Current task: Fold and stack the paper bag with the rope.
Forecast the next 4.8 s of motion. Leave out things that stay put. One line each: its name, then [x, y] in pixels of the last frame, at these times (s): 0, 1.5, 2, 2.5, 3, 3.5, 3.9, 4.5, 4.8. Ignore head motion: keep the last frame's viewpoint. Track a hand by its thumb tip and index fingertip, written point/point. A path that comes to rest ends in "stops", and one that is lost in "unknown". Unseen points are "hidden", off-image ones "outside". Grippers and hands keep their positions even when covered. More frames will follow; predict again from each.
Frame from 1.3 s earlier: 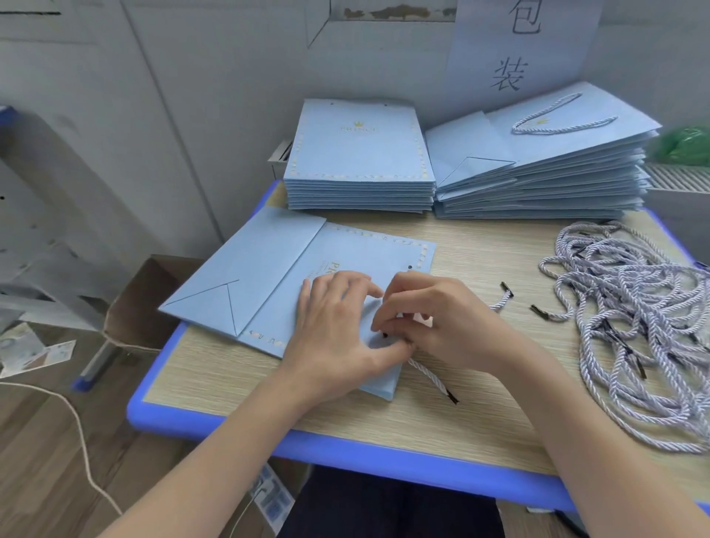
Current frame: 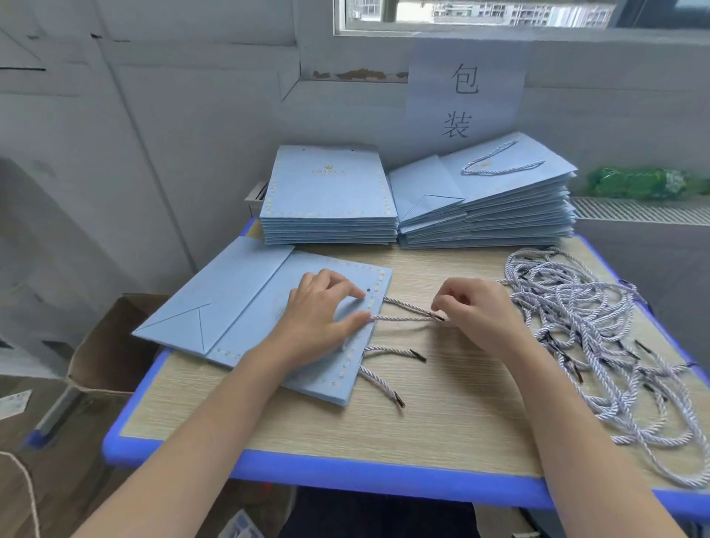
light blue paper bag: [272, 314] [279, 350] [284, 341] [283, 336] [277, 318] [274, 318] [340, 282] [377, 182] [388, 202]
twisted silver rope handle: [402, 318] [370, 326] [364, 331] [337, 329] [344, 319] [361, 315] [400, 177] [270, 129] [295, 158]
twisted silver rope handle: [379, 384] [372, 438] [361, 436] [355, 431] [337, 412] [339, 426] [435, 316] [515, 120] [484, 157]
left hand: [370, 312]/[367, 294] [398, 366]/[368, 328] [386, 345]/[365, 333] [372, 325]/[354, 340] [373, 325]/[359, 313] [364, 326]/[350, 339] [414, 178]/[390, 209] [246, 134]/[247, 149] [276, 174]/[276, 185]
right hand: [440, 299]/[432, 310] [385, 323]/[379, 320] [408, 309]/[380, 320] [413, 309]/[380, 310] [418, 291]/[427, 300] [371, 332]/[396, 347] [398, 203]/[383, 225] [518, 151]/[523, 157] [489, 187]/[495, 205]

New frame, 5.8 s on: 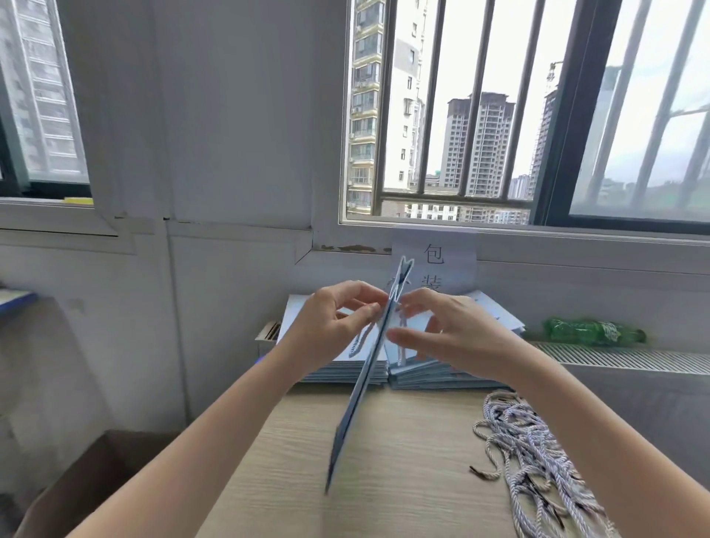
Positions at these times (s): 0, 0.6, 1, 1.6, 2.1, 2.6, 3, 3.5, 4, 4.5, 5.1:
light blue paper bag: [368, 372] [360, 446] [403, 532] [375, 533] [357, 520] outside [356, 393] [444, 335] [456, 327] [446, 322] [446, 322]
light blue paper bag: [305, 316] [305, 316] [305, 316] [305, 316] [305, 316] [305, 316] [305, 316] [305, 316] [356, 299] [324, 299] [306, 457]
twisted silver rope handle: [361, 338] [359, 406] [382, 504] [365, 511] [371, 495] [351, 499] [363, 370] [475, 312] [446, 316] stops
left hand: [384, 306]/[394, 303] [343, 330]/[362, 330] [354, 411]/[354, 388] [358, 430]/[359, 405] [380, 435]/[377, 401] [315, 450]/[290, 425] [332, 312]/[325, 294] [427, 355]/[409, 337] [348, 329]/[341, 321] [298, 333]/[272, 338] [335, 407]/[330, 381]
right hand: [383, 332]/[387, 299] [412, 336]/[405, 327] [381, 408]/[370, 391] [366, 424]/[359, 406] [383, 424]/[387, 397] [406, 433]/[412, 435] [426, 325]/[418, 310] [435, 318]/[429, 319] [404, 337]/[410, 337] [374, 335]/[381, 342] [421, 418]/[422, 424]

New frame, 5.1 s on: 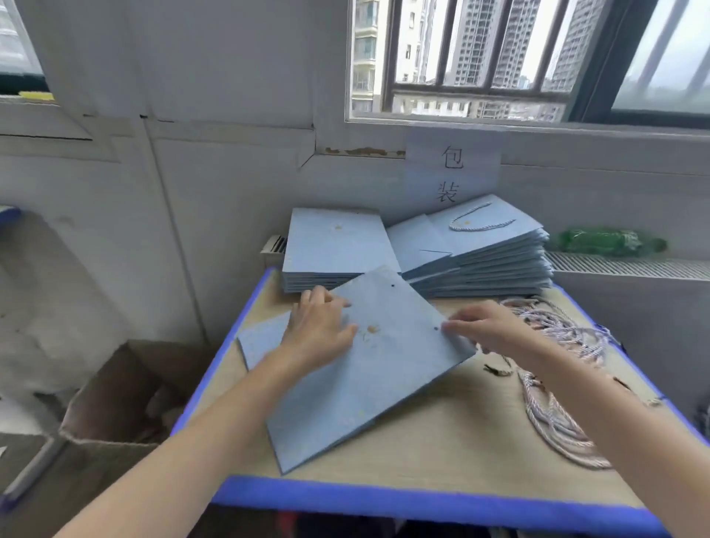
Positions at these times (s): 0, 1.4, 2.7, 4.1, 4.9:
light blue paper bag: [355, 361] [322, 348] [309, 348] [300, 377] [297, 374]
twisted silver rope handle: hidden [472, 367] [467, 370] [386, 354] [375, 360]
left hand: [356, 319]/[348, 294] [412, 398]/[375, 369] [379, 369]/[367, 379] [407, 392]/[380, 365] [401, 372]/[384, 363]
right hand: [444, 328]/[444, 334] [390, 377]/[380, 376] [373, 376]/[377, 386] [398, 358]/[402, 359] [402, 357]/[387, 365]

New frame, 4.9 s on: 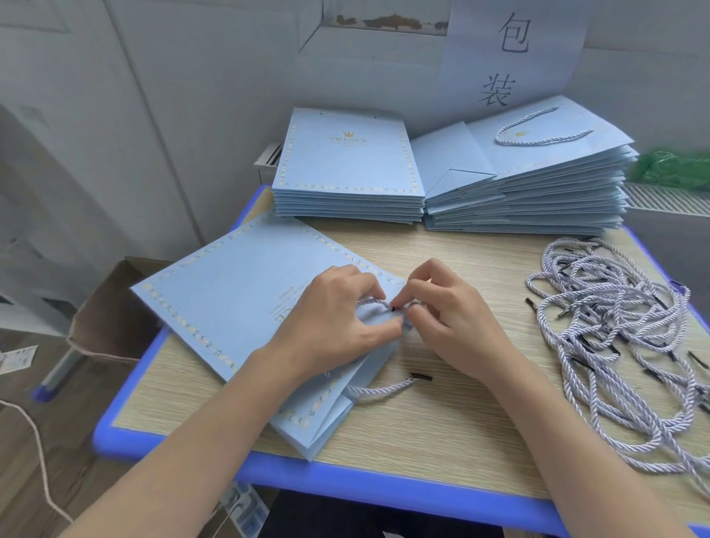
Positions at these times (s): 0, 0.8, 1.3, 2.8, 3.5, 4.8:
light blue paper bag: [272, 316] [301, 310] [306, 312] [308, 309] [273, 300] [283, 294]
twisted silver rope handle: [375, 303] [388, 323] [407, 331] [401, 379] stops
twisted silver rope handle: hidden hidden hidden hidden [496, 324] [492, 301]
left hand: [406, 320]/[387, 306] [394, 313]/[393, 300] [369, 407]/[388, 335] [452, 356]/[420, 297] [404, 343]/[381, 287] [399, 352]/[376, 285]
right hand: [410, 301]/[390, 308] [460, 274]/[462, 284] [457, 291]/[442, 288] [524, 281]/[524, 282] [489, 285]/[507, 293] [384, 321]/[375, 324]

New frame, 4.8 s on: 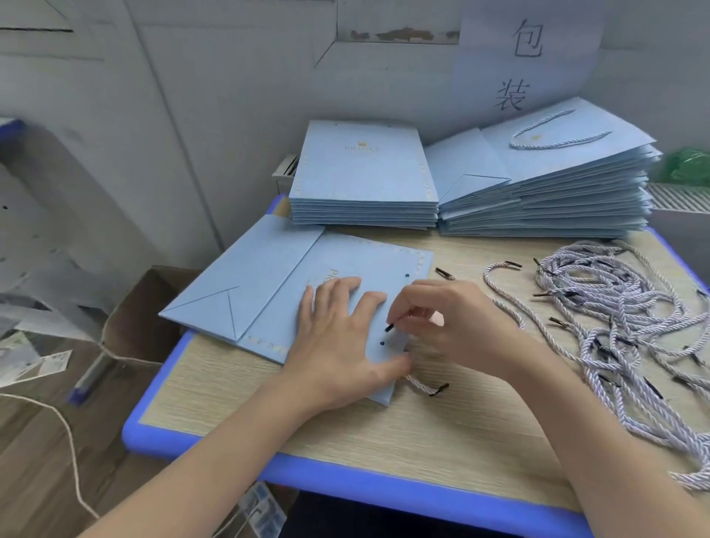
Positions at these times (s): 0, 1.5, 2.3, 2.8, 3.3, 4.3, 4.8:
light blue paper bag: [300, 300] [302, 299] [294, 298] [298, 310] [317, 328] [309, 303] [308, 300]
twisted silver rope handle: [422, 386] [422, 386] [422, 386] [412, 394] [415, 437] [383, 395] [379, 417]
twisted silver rope handle: [505, 305] [391, 299] [378, 288] [399, 298] [411, 296] [391, 297] [396, 308]
left hand: [412, 356]/[390, 291] [375, 309]/[355, 334] [403, 329]/[379, 282] [424, 323]/[403, 275] [443, 356]/[419, 302] [407, 304]/[397, 288] [401, 308]/[388, 321]
right hand: [398, 326]/[388, 328] [411, 300]/[402, 309] [450, 314]/[465, 323] [440, 298]/[444, 301] [424, 303]/[429, 306] [470, 266]/[480, 277] [401, 317]/[415, 331]

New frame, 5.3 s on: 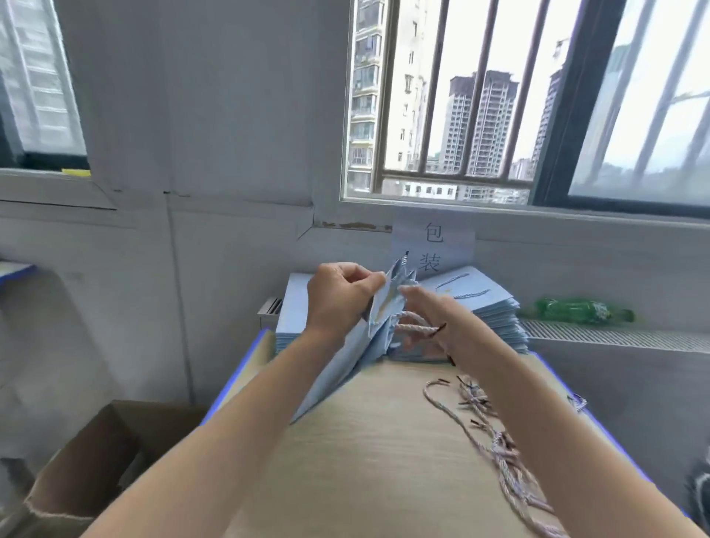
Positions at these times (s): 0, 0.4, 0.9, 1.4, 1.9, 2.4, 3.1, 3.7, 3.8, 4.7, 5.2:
light blue paper bag: [349, 349] [385, 329] [424, 357] [372, 311] [372, 324] [368, 327] [366, 365] [368, 464] [370, 468] [381, 477] [369, 479]
twisted silver rope handle: [413, 327] [434, 260] [436, 300] [473, 243] [445, 290] [422, 299] hidden hidden hidden hidden hidden
twisted silver rope handle: [383, 283] [313, 257] [312, 301] [323, 212] [304, 280] [312, 287] [373, 331] [381, 432] [382, 441] [391, 462] [382, 451]
left hand: [382, 276]/[377, 291] [298, 249]/[300, 257] [298, 278]/[305, 284] [310, 174]/[314, 180] [292, 283]/[290, 284] [299, 292]/[296, 298] [355, 276]/[368, 279] [369, 361]/[369, 347] [371, 375]/[371, 351] [386, 385]/[384, 355] [378, 370]/[377, 361]
right hand: [396, 294]/[389, 317] [447, 266]/[445, 269] [460, 304]/[460, 307] [491, 240]/[490, 242] [460, 303]/[453, 297] [428, 310]/[428, 316] [432, 259]/[422, 272] [385, 364]/[378, 356] [375, 374]/[374, 356] [392, 386]/[398, 360] [407, 382]/[403, 368]

